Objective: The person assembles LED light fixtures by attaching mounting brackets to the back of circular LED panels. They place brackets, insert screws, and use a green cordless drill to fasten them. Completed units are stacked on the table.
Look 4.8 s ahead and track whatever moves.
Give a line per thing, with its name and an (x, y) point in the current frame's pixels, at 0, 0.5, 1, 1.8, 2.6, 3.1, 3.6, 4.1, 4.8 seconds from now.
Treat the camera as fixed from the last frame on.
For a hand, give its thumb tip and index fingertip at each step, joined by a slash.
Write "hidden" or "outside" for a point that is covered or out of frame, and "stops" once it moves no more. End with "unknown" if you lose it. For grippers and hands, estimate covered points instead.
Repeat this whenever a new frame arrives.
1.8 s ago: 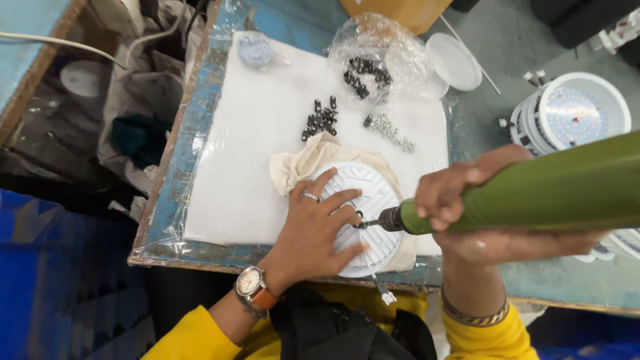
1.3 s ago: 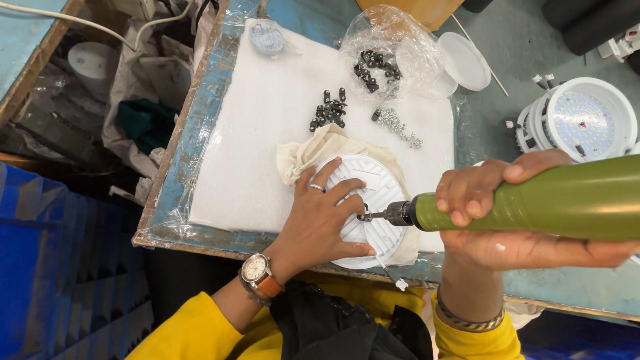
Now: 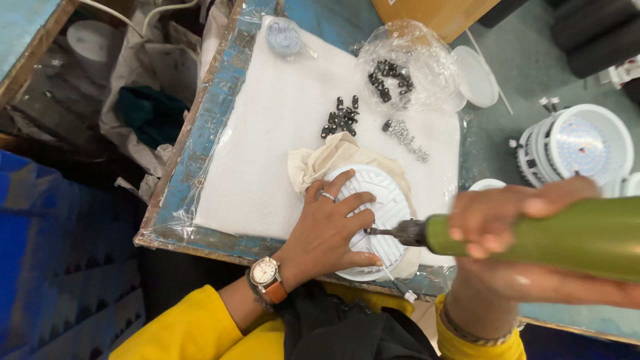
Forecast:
green electric screwdriver: (530, 236) (591, 247) outside outside hidden hidden (475, 40) hidden hidden
round white LED panel: (364, 221) (379, 220) (382, 217) (369, 219) (345, 230) (339, 223) (324, 223) (318, 218) (341, 231)
small black cable clamp: (369, 230) (390, 228) (390, 228) (390, 228) (354, 210) (339, 199) (318, 193) (312, 190) (331, 212)
left hand: (377, 263)/(365, 224) (372, 286)/(383, 223) (376, 271)/(383, 226) (372, 285)/(374, 259) (350, 230)/(356, 207) (341, 216)/(347, 200) (319, 210)/(328, 195) (310, 196)/(311, 190) (344, 217)/(340, 213)
right hand: outside/(530, 221) outside outside (562, 231)/(613, 194) (376, 215)/(387, 169) (368, 199)/(369, 157) (353, 196)/(357, 155) (347, 193)/(357, 151) (370, 207)/(378, 170)

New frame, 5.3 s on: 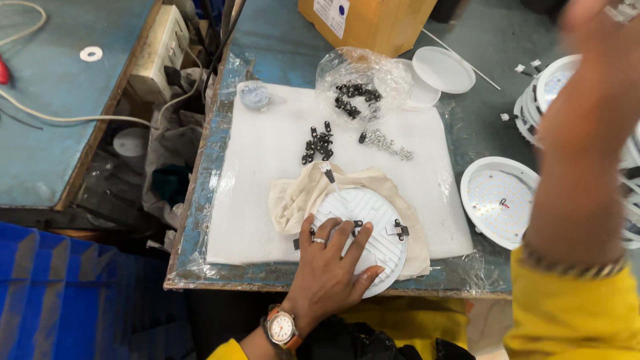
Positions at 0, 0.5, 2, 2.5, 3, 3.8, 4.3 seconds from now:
green electric screwdriver: hidden hidden (505, 176) (501, 188) (507, 190) (503, 179) (516, 109)
small black cable clamp: (356, 224) (360, 224) hidden hidden hidden (373, 233) (350, 226)
left hand: (378, 269)/(361, 231) (360, 233)/(361, 224) (379, 235)/(372, 225) (375, 233)/(373, 228) (379, 238)/(374, 231) (375, 250)/(367, 228) (352, 233)/(355, 224)

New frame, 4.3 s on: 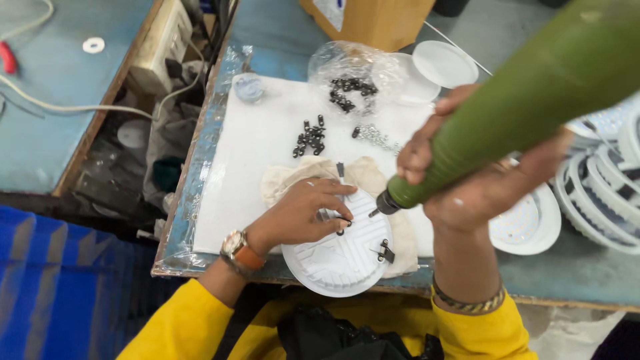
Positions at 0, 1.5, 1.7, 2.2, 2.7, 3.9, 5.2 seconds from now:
green electric screwdriver: (510, 105) (409, 96) (411, 105) (396, 109) (388, 98) (422, 93) (438, 115)
round white LED panel: (337, 240) (343, 231) (343, 235) (343, 237) (337, 238) (329, 230) (347, 231)
small black cable clamp: (344, 222) (347, 211) (348, 213) (347, 213) (345, 214) (337, 209) (352, 212)
left hand: (343, 230)/(347, 221) (344, 235)/(350, 210) (347, 238)/(352, 212) (344, 239)/(351, 214) (340, 217)/(341, 205) (327, 208)/(321, 199) (346, 215)/(339, 210)
right hand: (567, 150)/(437, 133) (442, 125)/(362, 108) (442, 139)/(363, 117) (431, 144)/(350, 124) (423, 135)/(343, 121) (456, 118)/(382, 107) (472, 153)/(383, 133)

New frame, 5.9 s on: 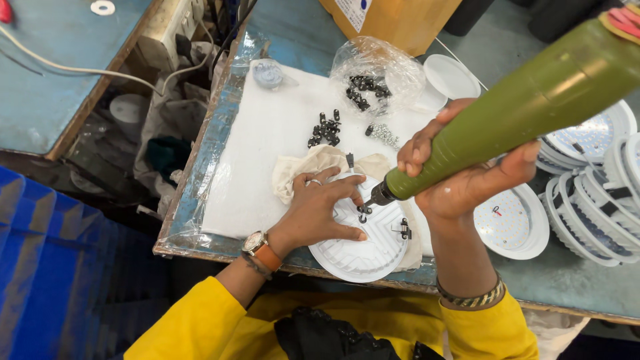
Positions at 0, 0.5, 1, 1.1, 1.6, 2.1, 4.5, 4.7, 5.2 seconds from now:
green electric screwdriver: (510, 115) (482, 155) (464, 153) (486, 139) (486, 160) (514, 137) hidden hidden outside
round white LED panel: (505, 215) (505, 215) (505, 215) (505, 215) (505, 215) (505, 215) (505, 215) (526, 214) (392, 201)
left hand: (361, 242)/(355, 209) (368, 249)/(360, 216) (369, 255)/(362, 218) (368, 252)/(364, 208) (368, 256)/(368, 207) (370, 234)/(359, 172) unknown
right hand: (550, 153)/(443, 133) (577, 192)/(453, 160) (564, 200)/(437, 166) (584, 189)/(453, 157) (623, 209)/(479, 171) (574, 189)/(456, 163) (555, 247)/(559, 257) (514, 234)/(516, 231) (479, 118)/(479, 110)

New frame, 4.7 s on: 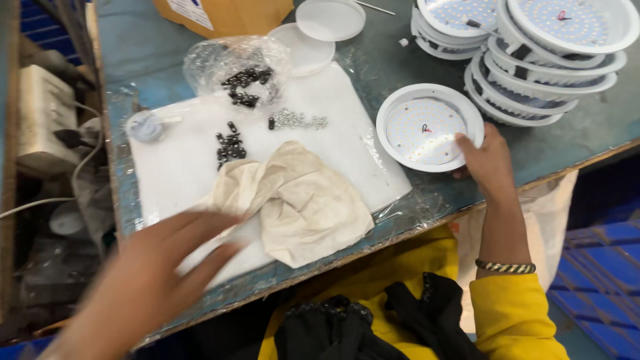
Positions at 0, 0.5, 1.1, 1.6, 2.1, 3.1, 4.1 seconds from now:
round white LED panel: (429, 127) (307, 182) (313, 178) (302, 183) (306, 176) (262, 148) (273, 152)
translucent round diffuser cover: (330, 18) (330, 18) (396, 95) (434, 162) (433, 151) (427, 149) (427, 149)
cream cloth: (290, 203) (290, 203) (290, 203) (290, 203) (290, 203) (275, 212) (290, 224)
left hand: (233, 235)/(237, 204) (271, 178)/(292, 167) (275, 181)/(286, 169) (268, 183)/(274, 172) (267, 185)/(279, 170) (246, 171)/(258, 155) (243, 176)/(253, 160)
right hand: (461, 132)/(464, 127) (367, 44)/(363, 35) (429, 121)/(438, 109) (472, 199)/(487, 198) (452, 189)/(447, 178) (327, 232)/(324, 232) (434, 206)/(391, 196)

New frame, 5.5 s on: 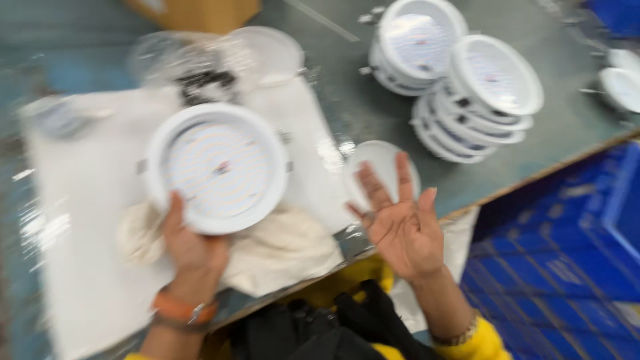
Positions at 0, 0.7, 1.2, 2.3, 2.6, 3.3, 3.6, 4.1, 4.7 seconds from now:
round white LED panel: (217, 168) (221, 175) (228, 191) (251, 195) (251, 186) (236, 184) (241, 187) (248, 191) (251, 209)
translucent round diffuser cover: (381, 175) (381, 178) (338, 210) (271, 210) (266, 199) (241, 191) (247, 193) (253, 198) (258, 221)
left hand: (175, 191)/(193, 167) (179, 193)/(192, 173) (189, 195)/(193, 171) (253, 233)/(232, 186) (245, 215)/(228, 184) (214, 190)/(197, 169) (227, 198)/(202, 175) (235, 209)/(210, 181) (239, 238)/(222, 204)
right hand: (411, 201)/(393, 167) (391, 217)/(395, 211) (374, 225)/(389, 216) (309, 208)/(308, 201) (308, 201)/(307, 193) (318, 178)/(321, 177) (314, 171)/(318, 167) (313, 182)/(316, 171) (348, 173)/(351, 142)

